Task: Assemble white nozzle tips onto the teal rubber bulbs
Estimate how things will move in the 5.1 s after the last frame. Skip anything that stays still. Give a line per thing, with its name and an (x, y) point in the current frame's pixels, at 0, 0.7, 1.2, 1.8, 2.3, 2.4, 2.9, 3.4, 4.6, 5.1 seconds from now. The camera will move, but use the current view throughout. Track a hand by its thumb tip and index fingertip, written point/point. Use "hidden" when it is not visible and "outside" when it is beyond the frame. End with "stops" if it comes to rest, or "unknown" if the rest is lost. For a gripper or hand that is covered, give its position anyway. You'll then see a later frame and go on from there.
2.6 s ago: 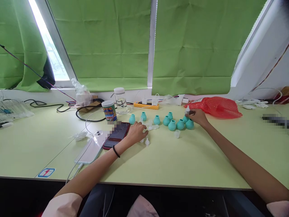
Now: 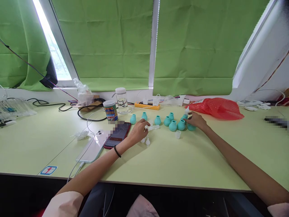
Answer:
left hand: (146, 130)/(151, 127) (154, 128)/(155, 124) (149, 128)/(150, 128) (147, 134)/(147, 134) (154, 132)/(153, 133) (155, 133)/(155, 134) (156, 136)/(157, 134) (157, 136)/(158, 134) (158, 139)/(162, 133) (158, 135)/(160, 134)
right hand: (183, 119)/(188, 115) (164, 132)/(164, 122) (159, 137)/(155, 130) (159, 141)/(155, 138) (158, 140)/(156, 136) (158, 140)/(156, 136) (158, 139)/(156, 136) (158, 139)/(156, 135) (159, 136)/(157, 134) (159, 139)/(156, 132)

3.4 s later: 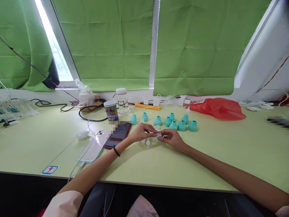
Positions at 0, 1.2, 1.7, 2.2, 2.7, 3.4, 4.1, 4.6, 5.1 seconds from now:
white plastic nozzle base: (159, 135) (160, 134) (160, 135) (160, 134) (159, 135) (159, 133) (155, 131) (154, 129) (153, 128)
left hand: (158, 136)/(159, 134) (159, 139)/(162, 133) (158, 136)/(160, 134) (159, 134)/(161, 134) (159, 136)/(161, 134) (158, 134)/(161, 131) (158, 135)/(159, 130) stops
right hand: (159, 139)/(156, 135) (160, 136)/(158, 135) (160, 139)/(157, 132) (160, 138)/(156, 132) (159, 139)/(156, 132) (159, 137)/(156, 130) (162, 135)/(161, 123) (173, 124)/(177, 122) (169, 128)/(172, 125)

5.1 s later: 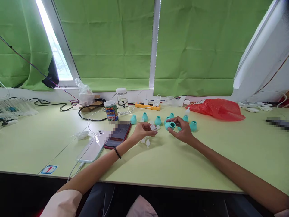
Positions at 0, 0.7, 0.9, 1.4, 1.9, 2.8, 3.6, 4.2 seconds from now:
teal rubber bulb: (170, 125) (165, 136) (165, 138) (163, 141) (163, 144) (166, 138) stops
white plastic nozzle base: (153, 128) (156, 135) (156, 136) hidden hidden (162, 132) (161, 132) (160, 134)
left hand: (158, 133)/(157, 129) (155, 129)/(149, 138) (154, 130)/(149, 138) (154, 134)/(150, 143) (156, 140)/(151, 146) (148, 136)/(151, 136) (149, 136)/(153, 136) (153, 129)/(152, 128)
right hand: (169, 128)/(172, 125) (160, 138)/(161, 133) (161, 139)/(162, 135) (160, 144)/(160, 139) (160, 154)/(160, 147) (161, 139)/(160, 137) (160, 138)/(161, 139) (162, 140)/(162, 141)

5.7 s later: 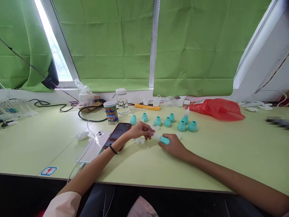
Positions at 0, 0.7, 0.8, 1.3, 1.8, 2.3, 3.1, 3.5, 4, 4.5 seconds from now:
teal rubber bulb: (165, 140) (165, 141) (166, 140) (169, 146) (170, 146) (166, 143) (164, 141) (165, 143) stops
white plastic nozzle base: (158, 137) (159, 138) (159, 138) (160, 140) (159, 141) (159, 134) (157, 132) stops
translucent white nozzle tip: (154, 136) (155, 136) (155, 136) (156, 138) (156, 139) (156, 131) (155, 129) (154, 128) (156, 127) (156, 129)
left hand: (154, 135)/(156, 134) (155, 135)/(155, 135) (155, 136)/(155, 136) (155, 138)/(156, 137) (156, 139)/(156, 140) (155, 129)/(157, 130) (154, 125)/(159, 127) (153, 124)/(158, 128) (155, 126)/(160, 127) (155, 126)/(159, 128)
right hand: (161, 142)/(165, 145) (160, 143)/(165, 145) (160, 143)/(165, 145) (160, 146)/(163, 148) (161, 148)/(165, 149) (159, 140)/(160, 143) (159, 137)/(159, 139) (160, 133)/(157, 139) stops

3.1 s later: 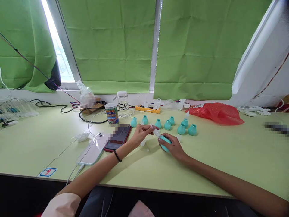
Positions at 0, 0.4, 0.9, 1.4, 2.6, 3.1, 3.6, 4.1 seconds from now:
teal rubber bulb: (165, 143) (166, 146) (166, 145) (166, 146) (170, 130) stops
white plastic nozzle base: (158, 134) (158, 135) (158, 134) (158, 134) (173, 122) (172, 122) stops
translucent white nozzle tip: (155, 131) (155, 131) (156, 130) (157, 131) (174, 119) (172, 119) stops
left hand: (155, 128)/(160, 130) (154, 126)/(159, 131) (156, 128)/(160, 129) (156, 128)/(160, 131) (147, 136)/(148, 135) (148, 139)/(148, 139) stops
right hand: (159, 139)/(160, 142) (161, 136)/(157, 142) (161, 133)/(159, 141) (161, 134)/(158, 141) (171, 125)/(171, 120) (172, 125)/(173, 117) (165, 135)/(161, 130) (157, 144)/(152, 131)

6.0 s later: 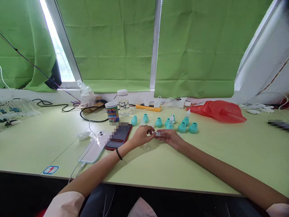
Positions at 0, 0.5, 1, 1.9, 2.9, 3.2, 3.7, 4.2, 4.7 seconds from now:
right hand: (160, 134)/(158, 131) (157, 136)/(156, 132) (158, 135)/(156, 131) (158, 132)/(157, 131) (157, 135)/(155, 134) (158, 134)/(156, 133) (158, 134)/(157, 133) (157, 135)/(158, 131) (180, 121)/(181, 118)

